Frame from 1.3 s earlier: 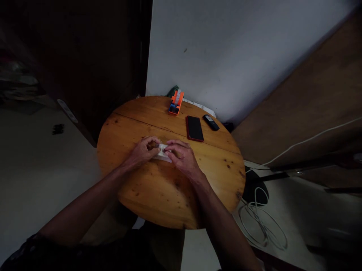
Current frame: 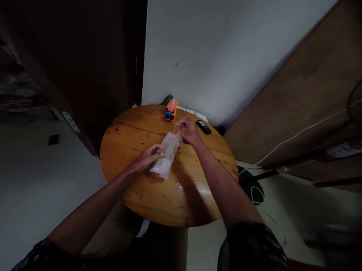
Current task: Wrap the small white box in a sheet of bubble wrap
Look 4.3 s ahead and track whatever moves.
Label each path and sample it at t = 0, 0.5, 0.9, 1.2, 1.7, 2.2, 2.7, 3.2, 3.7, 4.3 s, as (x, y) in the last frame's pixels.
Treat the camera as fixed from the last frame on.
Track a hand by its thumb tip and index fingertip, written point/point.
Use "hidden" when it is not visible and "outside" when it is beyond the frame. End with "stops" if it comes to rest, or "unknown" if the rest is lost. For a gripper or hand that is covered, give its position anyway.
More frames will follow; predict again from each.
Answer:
small white box with red logo: (161, 166) (161, 168) (163, 162) (164, 162) (164, 162) (164, 162) (164, 162) (164, 162) (164, 162) (206, 162)
sheet of bubble wrap: (166, 155) (164, 159) (169, 154) (167, 153) (170, 154) (168, 156) (167, 165) stops
left hand: (164, 154)/(165, 150) (159, 153)/(165, 144) (157, 148)/(153, 141) (152, 150)/(153, 140) (164, 163)/(171, 151) (157, 175)/(160, 177) (152, 166)/(157, 166) (159, 180)/(157, 151) (160, 181)/(158, 151) (163, 181)/(160, 157)
right hand: (181, 124)/(178, 127) (163, 150)/(168, 145) (179, 147)/(177, 149) (182, 148)/(179, 148) (185, 150)/(183, 145) (184, 149)/(182, 146) (185, 150)/(185, 146) (185, 151)/(187, 145) (168, 160)/(164, 150) (207, 167)/(210, 156)

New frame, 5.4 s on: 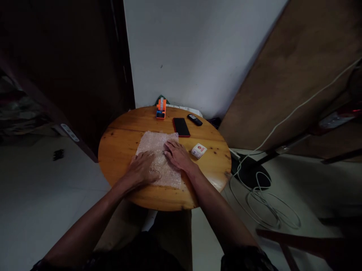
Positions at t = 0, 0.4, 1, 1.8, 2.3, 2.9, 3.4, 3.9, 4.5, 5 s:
small white box with red logo: (199, 151) (199, 151) (199, 151) (198, 148) (175, 143) (166, 149) (162, 155) stops
sheet of bubble wrap: (158, 158) (158, 158) (158, 158) (158, 158) (158, 158) (158, 158) (158, 158) (158, 158) (159, 158) (163, 150)
left hand: (158, 174)/(157, 158) (159, 160)/(159, 148) (161, 162)/(159, 146) (171, 180)/(171, 160) (172, 178)/(174, 157) (157, 171)/(154, 150) (157, 172)/(155, 149) (154, 167)/(154, 150) (150, 176)/(152, 180) (152, 151)/(153, 153)
right hand: (166, 152)/(165, 143) (165, 152)/(164, 144) (167, 150)/(167, 143) (189, 149)/(192, 137) (175, 151)/(175, 142) (165, 156)/(165, 146) (164, 162)/(162, 150) (164, 161)/(162, 149) (162, 161)/(162, 150) (175, 154)/(169, 144)

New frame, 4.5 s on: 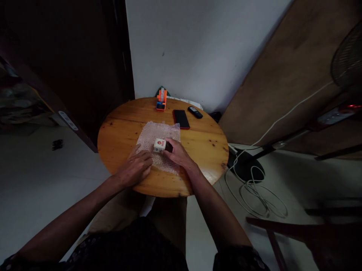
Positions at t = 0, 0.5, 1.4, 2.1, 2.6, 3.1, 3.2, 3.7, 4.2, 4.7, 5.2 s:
sheet of bubble wrap: (159, 148) (163, 139) (163, 138) (162, 138) (158, 135) (156, 137) (156, 137) (156, 137) (165, 133) (167, 137) (165, 138)
left hand: (149, 165)/(151, 169) (152, 141)/(152, 143) (157, 140)/(155, 142) (158, 142)/(159, 140) (159, 141)/(160, 140) (141, 142)/(141, 139) (141, 142)/(140, 140) (148, 144)/(146, 144) (158, 147)/(159, 148) (160, 147)/(159, 149) (163, 147)/(162, 147)
right hand: (162, 151)/(161, 141) (175, 144)/(169, 134) (170, 141)/(171, 144) (169, 144)/(171, 146) (160, 148)/(158, 143) (157, 150)/(154, 143) (156, 150)/(154, 144) (155, 150)/(155, 147) (167, 147)/(160, 137) (172, 145)/(178, 138) (172, 143)/(174, 134)

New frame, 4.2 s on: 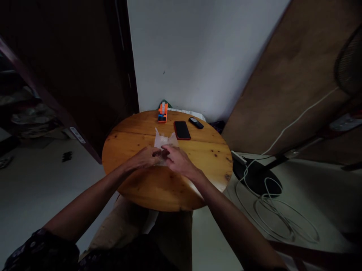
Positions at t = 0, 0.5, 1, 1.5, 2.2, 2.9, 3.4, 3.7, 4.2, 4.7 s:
small white box with red logo: (162, 157) (166, 157) (166, 158) hidden hidden (164, 158) (165, 158) (165, 157) (162, 159) (161, 165)
sheet of bubble wrap: (164, 145) (167, 149) (167, 150) (163, 147) (163, 145) (163, 150) (163, 148) (162, 146) (163, 152) (161, 164)
left hand: (158, 158)/(160, 160) (161, 158)/(159, 161) (163, 158)/(163, 159) (163, 158)/(166, 160) (162, 155)/(164, 150) (162, 157)/(166, 151) (162, 158)/(167, 154) (162, 158)/(167, 155) (159, 157)/(157, 148) (157, 165)/(162, 156)
right hand: (167, 158)/(160, 149) (173, 156)/(179, 149) (173, 155)/(175, 145) (167, 151)/(166, 145) unknown

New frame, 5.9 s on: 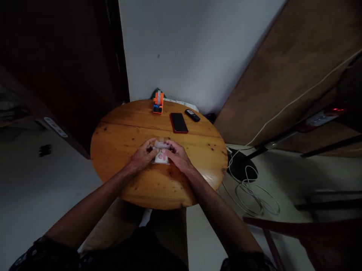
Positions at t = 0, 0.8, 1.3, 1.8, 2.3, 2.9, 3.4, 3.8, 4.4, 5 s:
left hand: (159, 149)/(156, 139) (159, 149)/(156, 137) (158, 148)/(156, 138) (157, 145)/(155, 135) (157, 145)/(156, 136) (156, 144)/(156, 139) (156, 144)/(156, 140) (156, 143)/(155, 138) (153, 144)/(150, 137) (156, 152)/(158, 149)
right hand: (161, 150)/(162, 142) (162, 142)/(161, 140) (162, 141)/(162, 135) (161, 147)/(158, 135) (161, 150)/(156, 152) (161, 159)/(155, 154) (162, 164)/(155, 157) (175, 150)/(170, 147) (169, 140)/(167, 134) (156, 135)/(164, 143)

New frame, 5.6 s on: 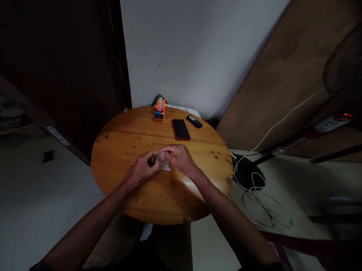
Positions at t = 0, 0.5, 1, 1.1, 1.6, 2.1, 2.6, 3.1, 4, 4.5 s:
small white box with red logo: (163, 161) (159, 162) (159, 161) (159, 161) (159, 162) (161, 160) (160, 160) (160, 160) (163, 164) (157, 176)
left hand: (160, 162)/(160, 159) (158, 163)/(159, 158) (158, 163)/(159, 157) (158, 163)/(159, 157) (157, 163)/(158, 157) (153, 159)/(153, 152) (156, 161)/(158, 155) (157, 161)/(158, 156) (161, 162)/(163, 156) (160, 155)/(160, 153)
right hand: (162, 152)/(157, 153) (162, 161)/(157, 161) (162, 171)/(157, 161) (163, 171)/(157, 161) (165, 172)/(158, 163) (170, 169)/(166, 160) (163, 167)/(160, 161) (164, 158)/(162, 161) (178, 129)/(175, 132) (171, 137)/(175, 145)

